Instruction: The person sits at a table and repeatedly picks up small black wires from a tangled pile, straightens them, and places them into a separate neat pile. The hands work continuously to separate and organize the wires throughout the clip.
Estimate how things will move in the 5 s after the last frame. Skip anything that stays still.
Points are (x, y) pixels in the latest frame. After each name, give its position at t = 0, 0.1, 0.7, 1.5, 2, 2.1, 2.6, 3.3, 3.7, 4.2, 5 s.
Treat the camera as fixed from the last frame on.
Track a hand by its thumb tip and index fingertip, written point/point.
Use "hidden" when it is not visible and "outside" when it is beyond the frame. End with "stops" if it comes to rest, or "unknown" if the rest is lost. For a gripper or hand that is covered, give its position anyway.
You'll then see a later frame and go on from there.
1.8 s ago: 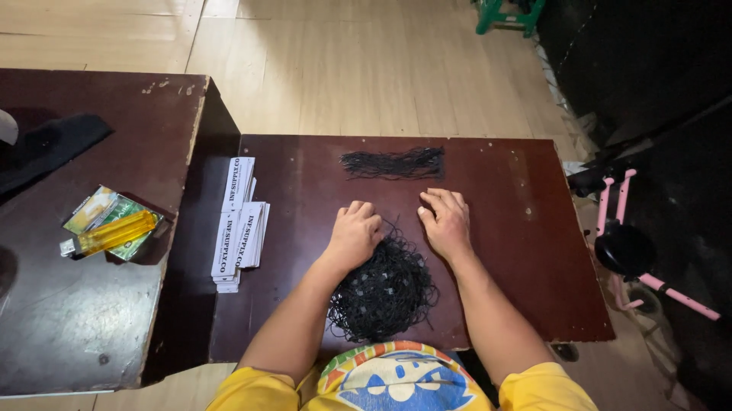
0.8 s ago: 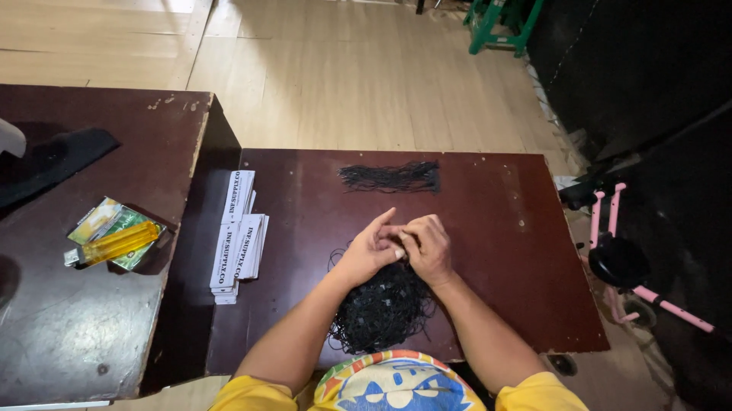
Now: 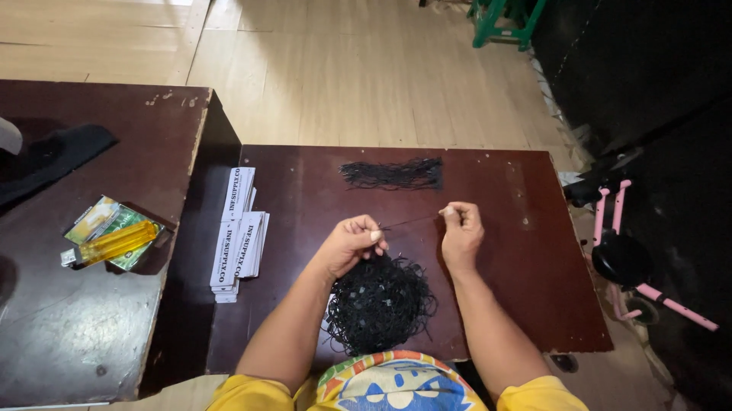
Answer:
thin black wire: (411, 221) (409, 218) (395, 212) (396, 203) (395, 189) (395, 188) hidden hidden hidden hidden hidden
left hand: (382, 234)/(378, 235) (376, 228)/(374, 228) (350, 214)/(347, 213) (360, 223)/(357, 205) (371, 217)/(347, 193) (372, 216)/(347, 192) (383, 231)/(378, 205) (364, 211)/(365, 195) (370, 220)/(376, 215) (382, 245)/(380, 229) (380, 247)/(382, 229)
right hand: (450, 209)/(450, 207) (449, 209)/(449, 207) (440, 211)/(440, 207) (433, 218)/(437, 213) (420, 215)/(440, 195) (418, 215)/(439, 193) (402, 226)/(408, 202) (411, 218)/(410, 204) (404, 233)/(398, 231) (399, 233)/(393, 231) (392, 239)/(397, 239)

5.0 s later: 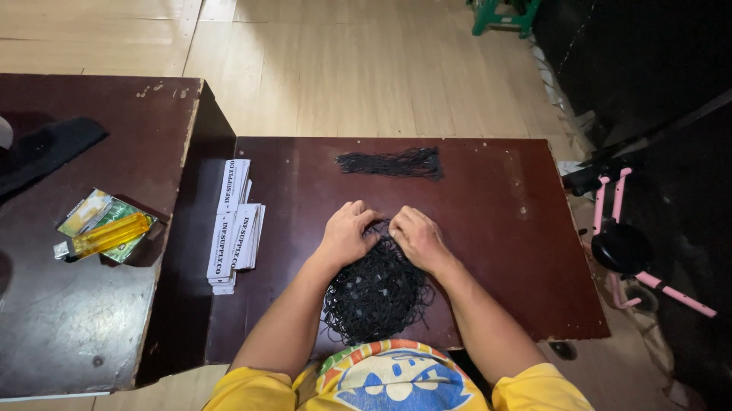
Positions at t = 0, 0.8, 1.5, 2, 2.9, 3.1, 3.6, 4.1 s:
thin black wire: hidden (386, 224) (400, 227) (407, 222) (392, 204) (393, 202) stops
left hand: (377, 239)/(379, 220) (376, 238)/(379, 221) (394, 247)/(393, 239) (384, 241)/(381, 243) (345, 206)/(344, 195) (328, 202)/(333, 188) (341, 212)/(345, 199) (349, 212)/(341, 192)
right hand: (389, 230)/(394, 230) (397, 222)/(399, 224) (408, 216)/(404, 213) (437, 204)/(437, 198) (441, 201)/(440, 195) (452, 201)/(451, 193) (443, 210)/(434, 206) (440, 211)/(434, 209)

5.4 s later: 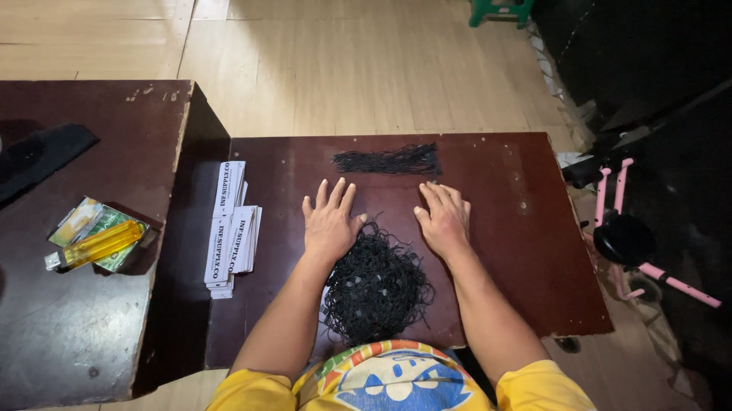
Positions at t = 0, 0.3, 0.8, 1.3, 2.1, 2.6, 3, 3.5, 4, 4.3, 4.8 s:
left hand: (364, 219)/(353, 188) (370, 218)/(357, 189) (369, 220)/(358, 187) (378, 209)/(364, 183) (386, 227)/(384, 222) (398, 251)/(395, 241) (383, 238)/(387, 228) (379, 232)/(381, 219) (385, 277)/(389, 220) (391, 251)/(395, 225) (396, 243)/(389, 233)
right hand: (417, 209)/(421, 187) (412, 209)/(420, 184) (414, 211)/(418, 187) (398, 209)/(407, 184) (410, 211)/(407, 207) (413, 208)/(409, 205) (398, 234)/(392, 229) (403, 220)/(397, 217) (399, 233)/(397, 227) (403, 224)/(399, 221) (413, 212)/(409, 206)

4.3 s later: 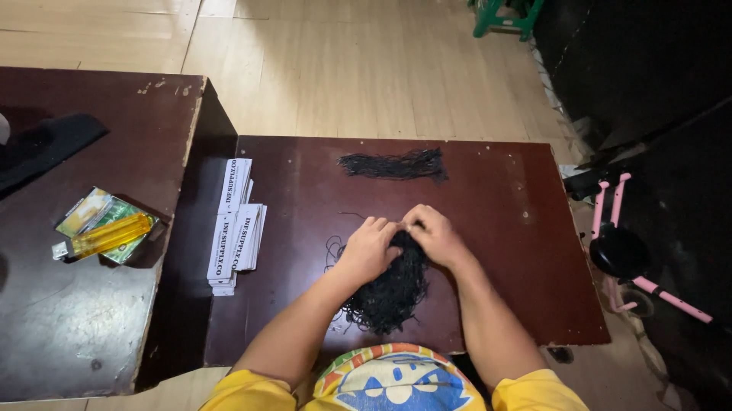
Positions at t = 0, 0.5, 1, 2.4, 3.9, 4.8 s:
thin black wire: hidden (411, 226) (407, 223) (408, 229) (410, 224) (391, 200)
left hand: (396, 254)/(400, 228) (402, 246)/(395, 235) (386, 226)/(372, 209) (401, 245)/(402, 212) (410, 245)/(415, 239) (340, 201)/(339, 186)
right hand: (409, 228)/(405, 225) (419, 216)/(416, 210) (421, 217)/(416, 207) (416, 216)/(415, 205) (419, 211)/(418, 204) (444, 201)/(441, 192)

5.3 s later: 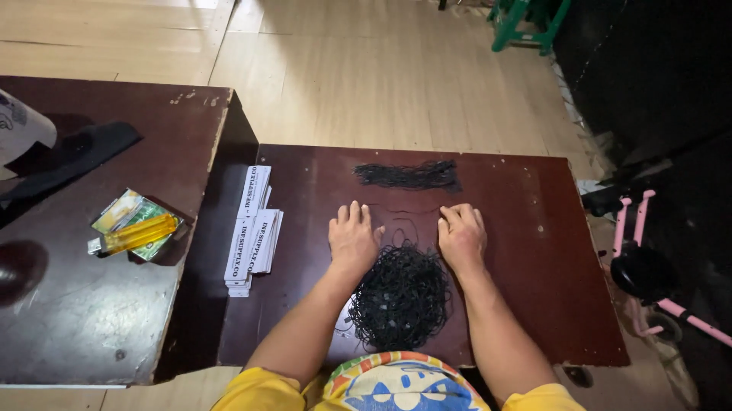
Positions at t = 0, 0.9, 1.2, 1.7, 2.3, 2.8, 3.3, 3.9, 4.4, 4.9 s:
thin black wire: (404, 211) (407, 200) (407, 199) (409, 200) (409, 193) (407, 192) (407, 192) (407, 192) hidden hidden
left hand: (383, 230)/(365, 209) (379, 222)/(361, 197) (382, 222)/(363, 197) (392, 234)/(383, 201) (394, 230)/(377, 200) (395, 238)/(393, 213) (393, 225)/(390, 200) (393, 242)/(400, 230) (416, 252)/(417, 226) (403, 241)/(403, 241)
right hand: (441, 219)/(442, 211) (444, 221)/(452, 209) (443, 222)/(451, 208) (439, 219)/(452, 202) (433, 218)/(451, 197) (425, 230)/(417, 219) (420, 227)/(417, 212) (406, 245)/(409, 242) (418, 232)/(419, 236) (442, 219)/(437, 212)

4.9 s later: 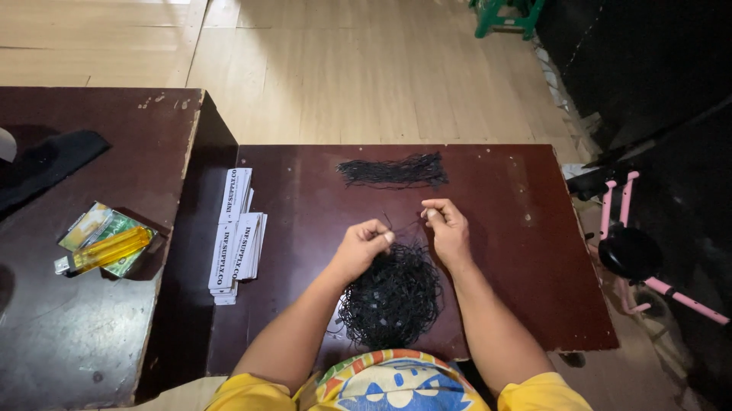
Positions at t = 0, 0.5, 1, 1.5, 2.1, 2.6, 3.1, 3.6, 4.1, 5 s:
thin black wire: (408, 227) (411, 230) (399, 226) (415, 223) (393, 202) (398, 198) (396, 197) (395, 196) (395, 189) (393, 189)
left hand: (392, 237)/(392, 237) (388, 241)/(381, 248) (382, 230)/(382, 203) (394, 232)/(396, 237) (345, 206)/(342, 194) (372, 226)/(361, 206) (375, 228)/(357, 205) (375, 223)/(351, 200) (376, 216)/(350, 189) (402, 246)/(404, 234)
right hand: (430, 212)/(425, 205) (441, 206)/(436, 201) (421, 214)/(418, 212) (445, 205)/(445, 201) (446, 206)/(444, 195) (442, 210)/(441, 202) (437, 213)/(439, 204) (432, 212)/(438, 201) (424, 211)/(439, 190) (424, 235)/(425, 234)

